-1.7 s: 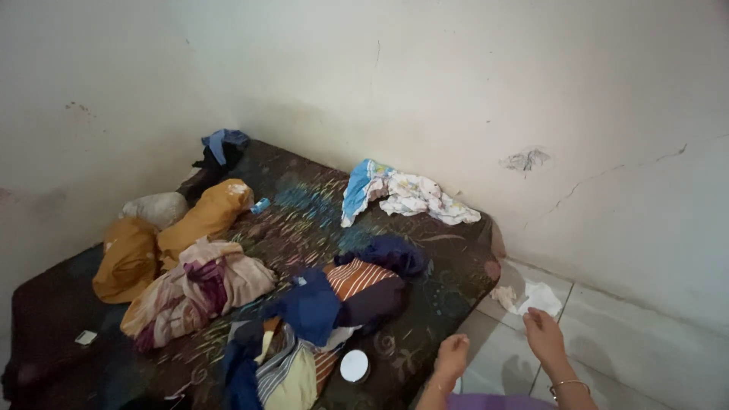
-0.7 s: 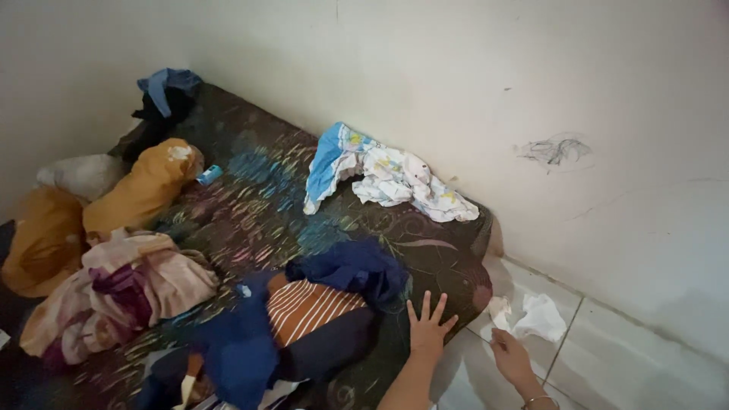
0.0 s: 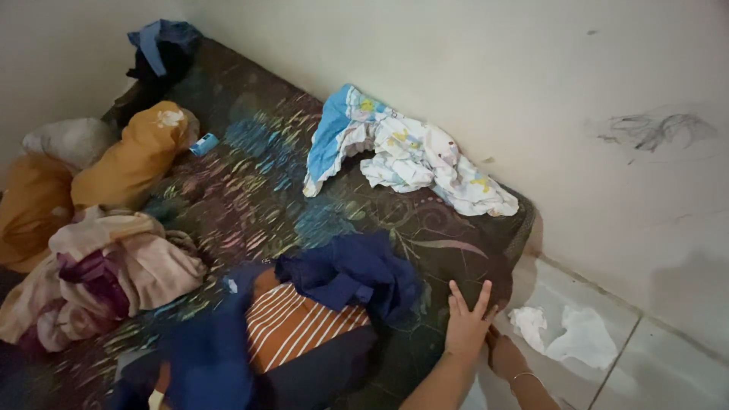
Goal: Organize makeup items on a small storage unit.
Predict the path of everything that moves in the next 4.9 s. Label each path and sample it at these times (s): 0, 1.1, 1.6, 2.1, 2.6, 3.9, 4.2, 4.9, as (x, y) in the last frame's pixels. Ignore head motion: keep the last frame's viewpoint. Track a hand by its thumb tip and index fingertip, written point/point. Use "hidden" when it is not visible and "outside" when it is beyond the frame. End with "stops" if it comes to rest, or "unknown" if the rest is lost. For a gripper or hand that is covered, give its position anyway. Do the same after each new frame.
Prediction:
pink makeup brush: hidden hidden (575, 393) outside (665, 391) hidden hidden hidden
left hand: (479, 327)/(496, 305) (527, 329)/(520, 312) (559, 409)/(569, 402) outside outside unknown

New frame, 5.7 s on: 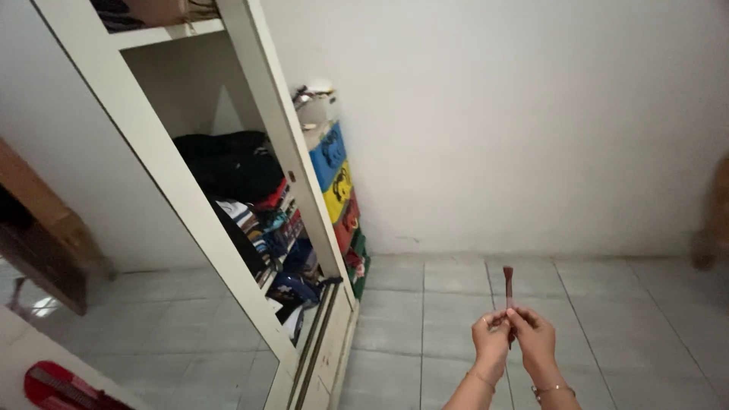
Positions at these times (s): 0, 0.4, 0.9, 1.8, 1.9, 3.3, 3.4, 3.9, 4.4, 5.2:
pink makeup brush: (509, 300) (464, 238) (437, 199) (389, 141) (384, 136) (297, 90) (296, 90) (297, 98) (300, 98) hidden
left hand: (506, 318)/(509, 314) (462, 251)/(465, 249) (436, 211)/(438, 209) (392, 151)/(394, 152) (387, 147)/(389, 148) (317, 99)/(313, 96) (314, 100)/(311, 97) (314, 103)/(311, 99) (317, 102)/(316, 100) (315, 120)/(304, 117)
right hand: (510, 310)/(510, 309) (466, 244)/(465, 244) (438, 205)/(437, 206) (393, 147)/(392, 148) (387, 141)/(385, 141) (301, 95)/(301, 93) (300, 96)/(300, 94) (301, 100)/(301, 99) (302, 101)/(302, 98) (294, 115)/(290, 113)

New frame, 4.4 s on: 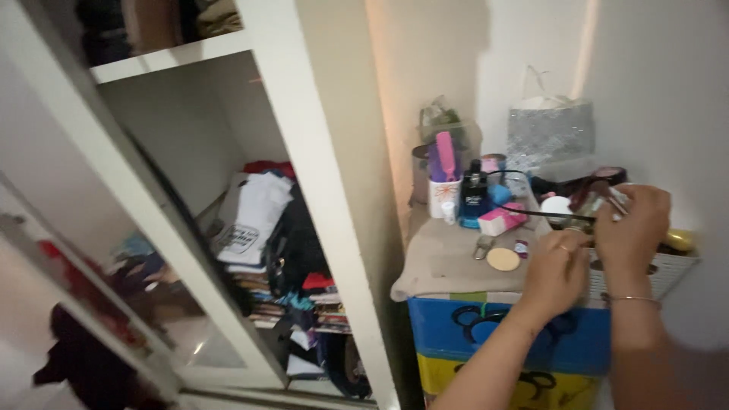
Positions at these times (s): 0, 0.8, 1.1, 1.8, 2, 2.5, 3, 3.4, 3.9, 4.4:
left hand: (584, 251)/(586, 243) (345, 296)/(326, 270) (160, 375)/(135, 352) outside outside outside outside outside outside outside
right hand: (613, 208)/(620, 201) (395, 239)/(401, 228) (228, 307)/(232, 297) outside outside outside outside outside outside outside

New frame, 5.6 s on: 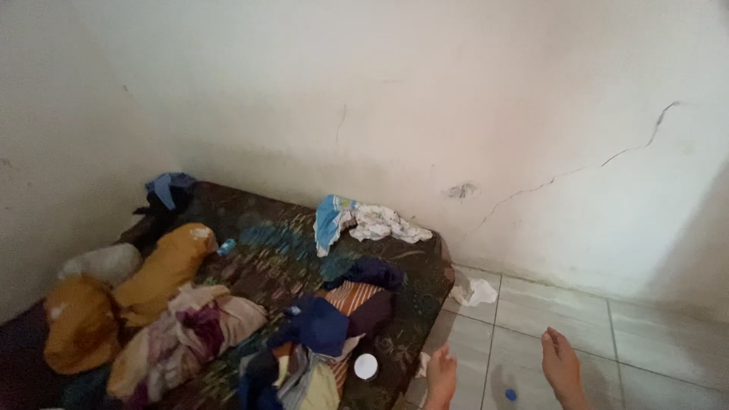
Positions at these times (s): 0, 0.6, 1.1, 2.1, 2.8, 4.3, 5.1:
small crumpled white tissue: (424, 363) (424, 363) (424, 363) (461, 368) (476, 349) hidden hidden
large crumpled white tissue: (481, 292) (481, 292) (481, 292) (481, 292) (481, 292) (469, 317) (466, 314)
left hand: (443, 343)/(445, 341) (419, 351)/(414, 345) (432, 364)/(422, 358) (455, 381)/(455, 371) (470, 354)/(471, 344) (460, 328)/(455, 330) (470, 326)/(465, 326)
right hand: (547, 332)/(550, 329) (505, 340)/(511, 337) (470, 336)/(473, 333) (470, 364)/(472, 357) (484, 355)/(479, 348) (480, 355)/(480, 357) (475, 343)/(475, 342)

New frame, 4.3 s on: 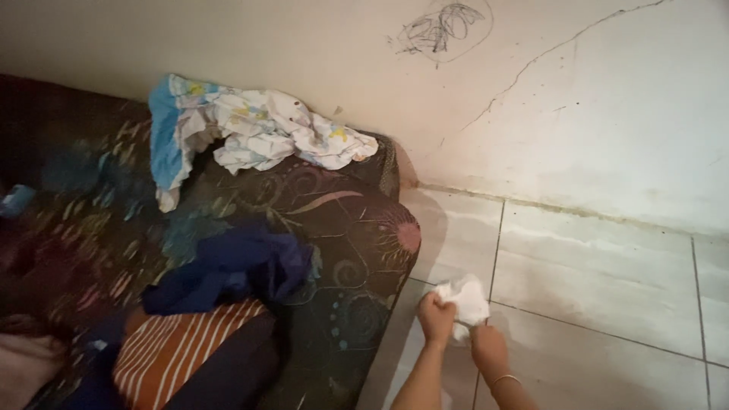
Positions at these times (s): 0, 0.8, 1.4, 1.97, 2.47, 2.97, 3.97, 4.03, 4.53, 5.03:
large crumpled white tissue: (465, 302) (464, 330) (471, 347) (466, 353) (444, 340) (429, 322) hidden hidden hidden hidden
blue bottle cap: outside outside outside (486, 404) (454, 357) hidden hidden hidden hidden hidden
left hand: (446, 304)/(436, 308) (466, 328)/(456, 318) (467, 337)/(473, 333) (460, 345)/(459, 339) (446, 340)/(455, 337) (442, 322)/(436, 319) unknown
right hand: (475, 337)/(476, 338) (473, 347)/(473, 345) (501, 387)/(508, 380) outside (451, 357)/(459, 339) (441, 336)/(444, 320) (436, 243)/(427, 222) (435, 241)/(426, 223) (450, 275)/(450, 267) (471, 288)/(475, 288)

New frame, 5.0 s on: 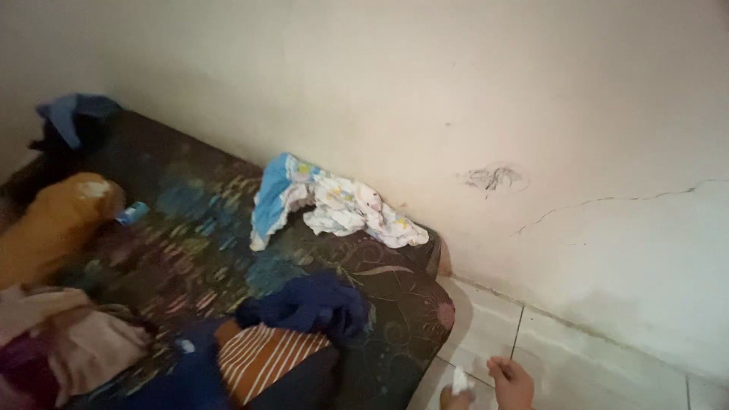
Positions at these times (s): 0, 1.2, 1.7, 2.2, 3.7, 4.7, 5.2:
right hand: (491, 361)/(493, 362) outside outside outside unknown

